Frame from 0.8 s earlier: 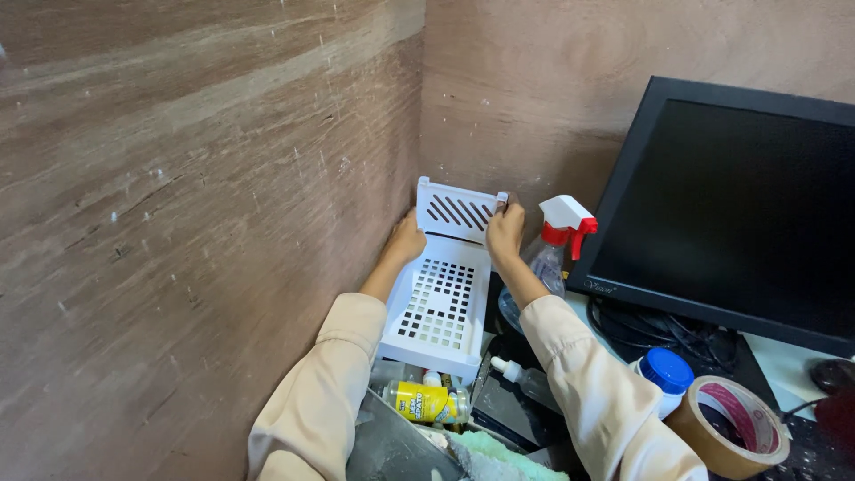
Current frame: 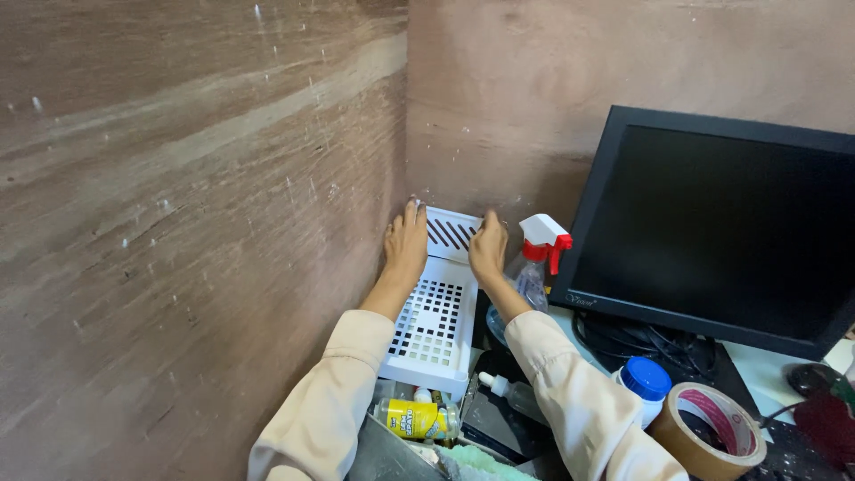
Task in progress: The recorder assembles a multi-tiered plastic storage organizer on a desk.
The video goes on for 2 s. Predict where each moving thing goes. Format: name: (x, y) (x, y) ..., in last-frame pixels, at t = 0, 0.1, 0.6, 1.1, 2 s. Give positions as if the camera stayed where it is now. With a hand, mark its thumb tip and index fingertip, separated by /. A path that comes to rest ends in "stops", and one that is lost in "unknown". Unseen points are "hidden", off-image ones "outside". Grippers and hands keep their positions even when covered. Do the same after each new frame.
left hand: (416, 229)/(420, 203) (418, 227)/(421, 203) (420, 231)/(421, 204) (406, 271)/(411, 270) (400, 274)/(405, 271)
right hand: (487, 227)/(484, 215) (484, 231)/(478, 215) (471, 228)/(463, 210) (462, 222)/(449, 210) (465, 224)/(455, 208)

